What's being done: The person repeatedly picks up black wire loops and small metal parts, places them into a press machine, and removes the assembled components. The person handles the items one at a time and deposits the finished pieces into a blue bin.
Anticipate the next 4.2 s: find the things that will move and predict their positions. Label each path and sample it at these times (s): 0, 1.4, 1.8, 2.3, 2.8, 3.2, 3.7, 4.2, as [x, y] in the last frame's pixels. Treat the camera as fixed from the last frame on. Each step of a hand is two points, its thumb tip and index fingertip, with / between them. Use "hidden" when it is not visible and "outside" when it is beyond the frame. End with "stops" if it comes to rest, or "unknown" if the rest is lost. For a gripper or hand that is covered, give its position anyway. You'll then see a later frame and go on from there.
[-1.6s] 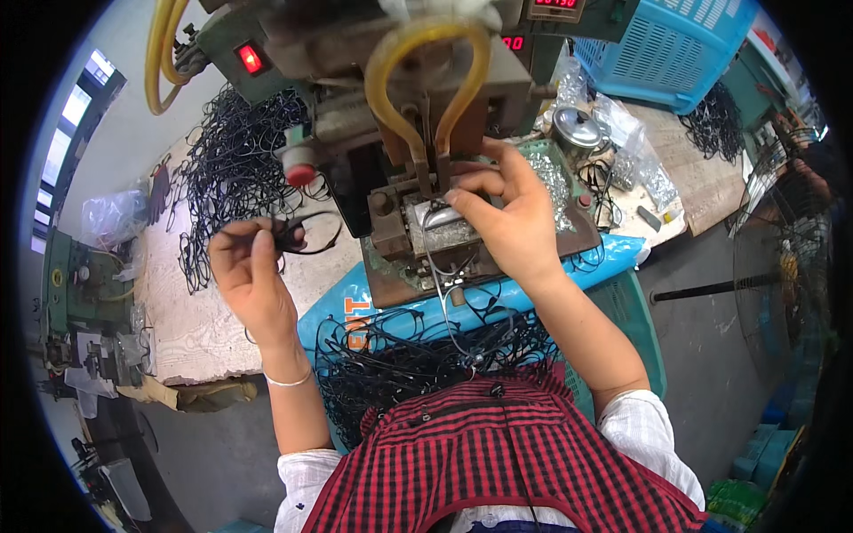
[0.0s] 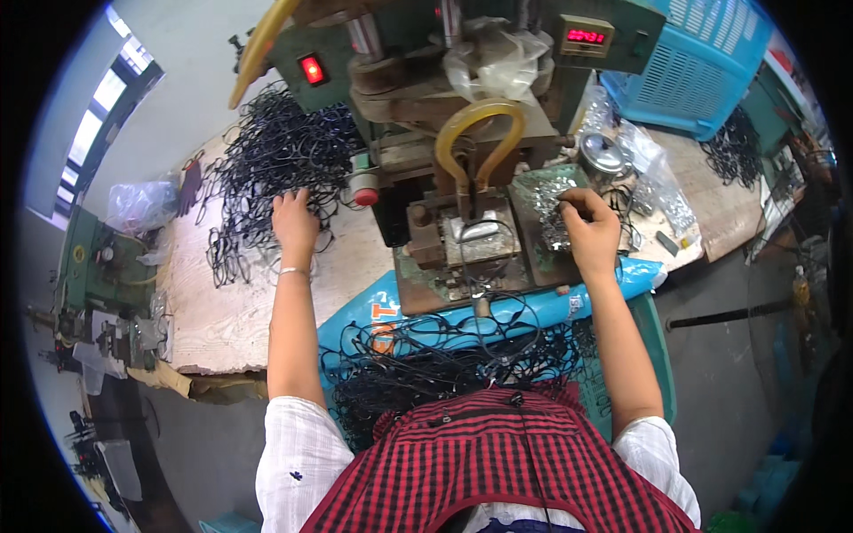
black eyeglass frame: hidden hidden hidden [301, 237] [324, 237] [329, 200] [488, 271] [481, 279]
left hand: [304, 212]/[307, 195] [477, 302]/[476, 308] [456, 310]/[460, 307] [300, 248]/[304, 239] [308, 234]/[305, 231] [336, 213]/[313, 204] [477, 300]/[484, 301] [271, 247]/[266, 240]
right hand: [564, 207]/[563, 200] [571, 217]/[576, 212] [572, 210]/[574, 204] [579, 227]/[581, 219] [486, 221]/[506, 175] [481, 234]/[486, 179] [567, 218]/[573, 210] [576, 213]/[576, 204]

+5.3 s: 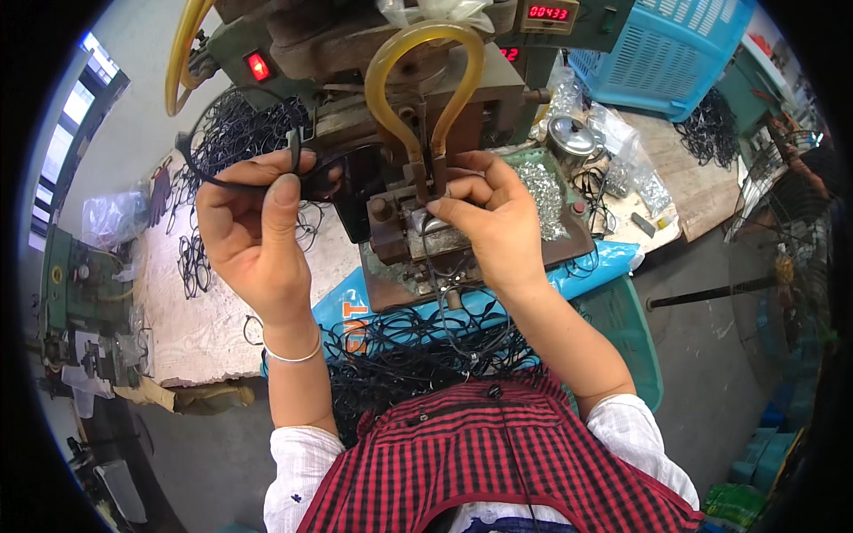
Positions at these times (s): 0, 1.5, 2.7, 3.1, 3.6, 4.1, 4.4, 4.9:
black eyeglass frame: [284, 149] [455, 254] hidden hidden hidden hidden hidden hidden
black eyeglass frame: hidden [239, 269] [294, 215] [283, 172] [289, 167] [324, 216] [452, 263] [461, 260]
left hand: [278, 183]/[261, 172] [247, 279]/[250, 272] [293, 228]/[266, 225] [274, 192]/[257, 176] [278, 178]/[260, 174] [326, 241]/[297, 232] [442, 299]/[438, 301] [444, 308]/[443, 300]
right hand: [434, 206]/[448, 161] [558, 213]/[560, 206] [462, 204]/[461, 187] [440, 214]/[471, 160] [436, 209]/[467, 156] [453, 252]/[455, 178] [547, 234]/[557, 222] [517, 198]/[514, 180]

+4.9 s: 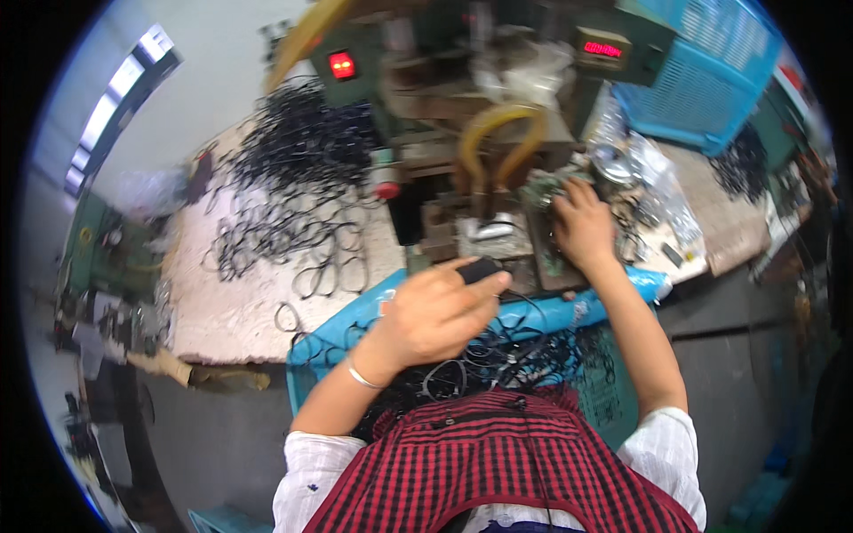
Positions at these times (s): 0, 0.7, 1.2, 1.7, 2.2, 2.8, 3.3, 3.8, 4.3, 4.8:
black eyeglass frame: hidden [355, 233] [334, 209] [506, 275] [500, 262] [500, 262] [500, 262] hidden hidden hidden
black eyeglass frame: hidden hidden hidden hidden hidden [314, 245] [316, 226] [444, 261] [489, 275] [494, 267]
black eyeglass frame: hidden hidden hidden hidden hidden hidden hidden hidden [331, 261] [313, 263]
left hand: [487, 312]/[489, 304] [355, 233]/[357, 224] [331, 218]/[316, 206] [483, 299]/[486, 300] [477, 301]/[478, 299] [329, 255]/[328, 249] [332, 232]/[314, 226] [453, 278]/[450, 273] [495, 300]/[495, 299] [314, 270]/[313, 257]
right hand: [560, 219]/[559, 202] [596, 247]/[598, 238] [498, 218]/[525, 170] [579, 235]/[585, 225] [590, 218]/[590, 210] [593, 239]/[595, 229] [509, 216]/[526, 175] [568, 227]/[576, 212] [556, 228]/[553, 214] [580, 208]/[582, 200]

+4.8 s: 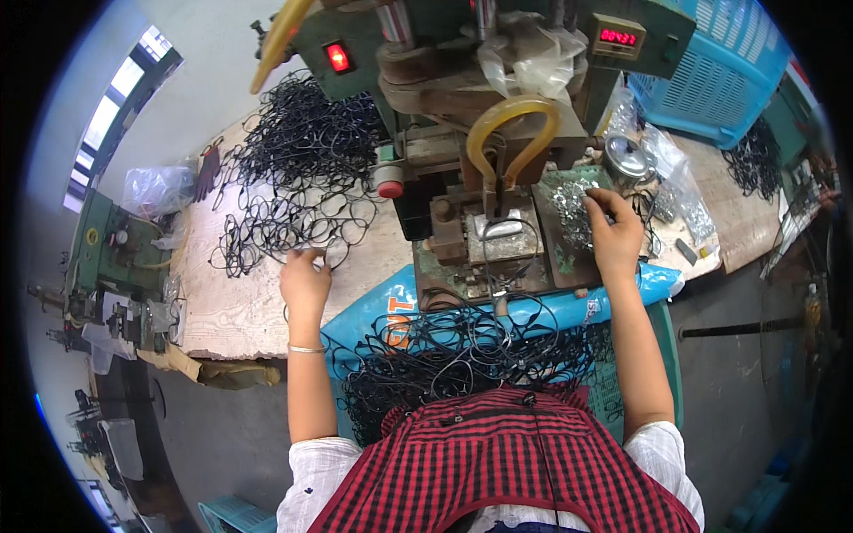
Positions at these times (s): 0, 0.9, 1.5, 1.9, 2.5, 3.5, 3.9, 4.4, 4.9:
black eyeglass frame: [320, 260] [363, 185] [511, 271] [504, 260] [504, 260] hidden hidden hidden hidden
black eyeglass frame: hidden hidden hidden hidden [322, 240] [496, 272] [518, 267] [499, 262] [499, 262]
black eyeglass frame: hidden hidden hidden hidden hidden hidden hidden [234, 247] [260, 259]
left hand: [321, 267]/[320, 255] [353, 188]/[336, 174] [508, 298]/[508, 301] [446, 315]/[459, 312] [322, 253]/[326, 243] [472, 295]/[478, 295] [501, 300]/[504, 302] [230, 239]/[216, 254] [272, 248]/[258, 269]
right hand: [591, 202]/[594, 193] [499, 217]/[514, 171] [593, 220]/[598, 214] [574, 210]/[574, 190] [592, 226]/[593, 215] [592, 230]/[596, 218] [577, 228]/[588, 213] [588, 208]/[594, 206] [569, 225]/[569, 211]

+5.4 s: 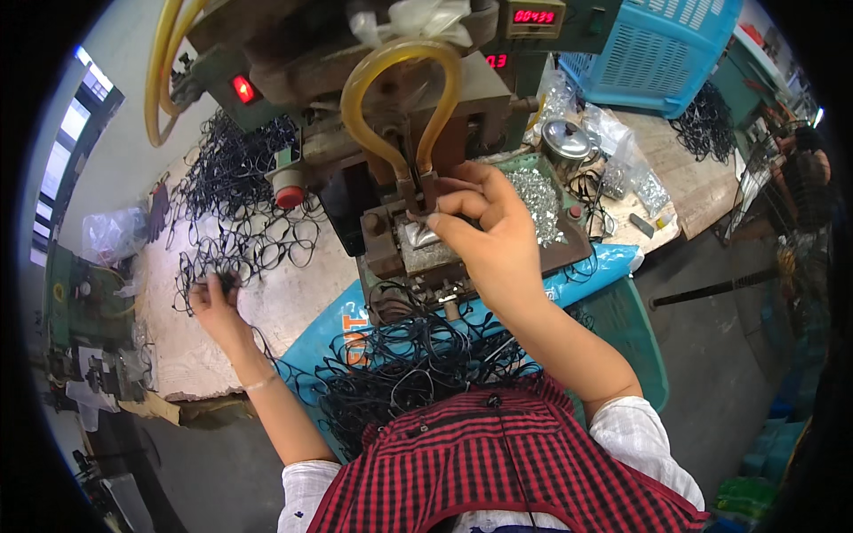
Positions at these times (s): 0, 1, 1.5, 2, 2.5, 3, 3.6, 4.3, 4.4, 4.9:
black eyeglass frame: [213, 282] [445, 266] [445, 266] [445, 266] hidden hidden hidden hidden hidden hidden
black eyeglass frame: hidden hidden [253, 259] [224, 267] [270, 314] [422, 338] [288, 292] [422, 314] [454, 287] [450, 285]
left hand: [208, 277]/[211, 280] [279, 258]/[264, 245] [267, 270]/[258, 260] [249, 254]/[242, 261] [227, 301]/[318, 301] [443, 370]/[442, 347] [236, 277]/[283, 275] [419, 276]/[451, 308] [443, 261]/[474, 295] [442, 256]/[476, 287]
right hand: [430, 227]/[448, 171] [544, 211]/[546, 203] [541, 225]/[542, 215] [444, 219]/[457, 171] [441, 218]/[450, 179] [536, 201]/[541, 197] [450, 213]/[453, 191] [550, 250]/[559, 227] [551, 241]/[558, 229] [504, 192]/[508, 177]

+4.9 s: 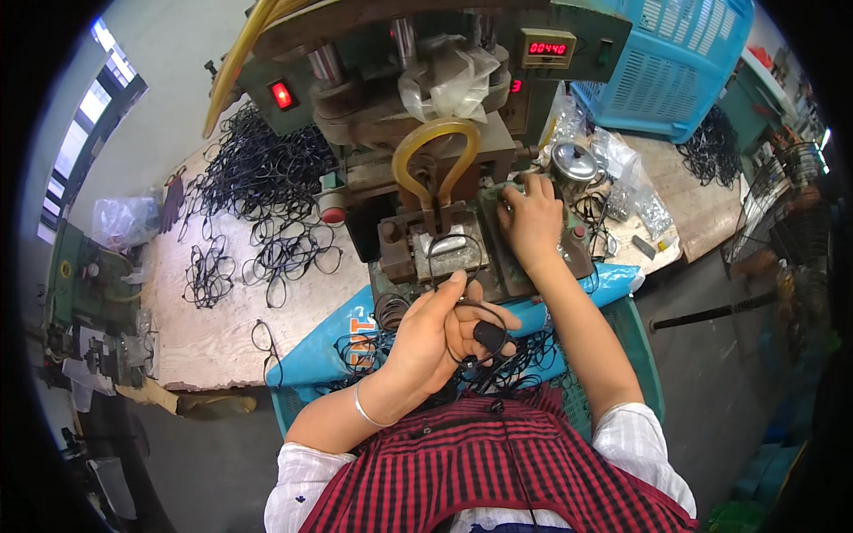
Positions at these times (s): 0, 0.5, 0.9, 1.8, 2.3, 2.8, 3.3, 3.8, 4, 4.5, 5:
black eyeglass frame: [458, 293] [453, 276] [453, 276] hidden hidden hidden hidden hidden hidden hidden hidden
black eyeglass frame: hidden hidden [295, 265] [464, 285] [461, 286] [455, 277] [455, 277] hidden hidden hidden hidden
black eyeglass frame: hidden hidden hidden hidden hidden hidden [268, 260] [291, 240] [262, 257] [469, 283] [465, 275]
left hand: [452, 266]/[482, 296] [266, 264]/[265, 255] [309, 260]/[307, 252] [446, 314]/[441, 316] [446, 322]/[448, 318] [296, 249]/[297, 241] [250, 243]/[260, 245] [288, 237]/[289, 247] [261, 261]/[271, 264] [457, 311]/[458, 310] [305, 276]/[303, 258]
right hand: [512, 210]/[516, 197] [537, 212]/[540, 203] [520, 229]/[522, 220] [537, 239]/[541, 230] [531, 224]/[530, 211] [544, 221]/[544, 212] [472, 225]/[478, 194] [457, 253]/[462, 200] [549, 254]/[556, 237] [545, 227]/[552, 225] [537, 216]/[541, 211]

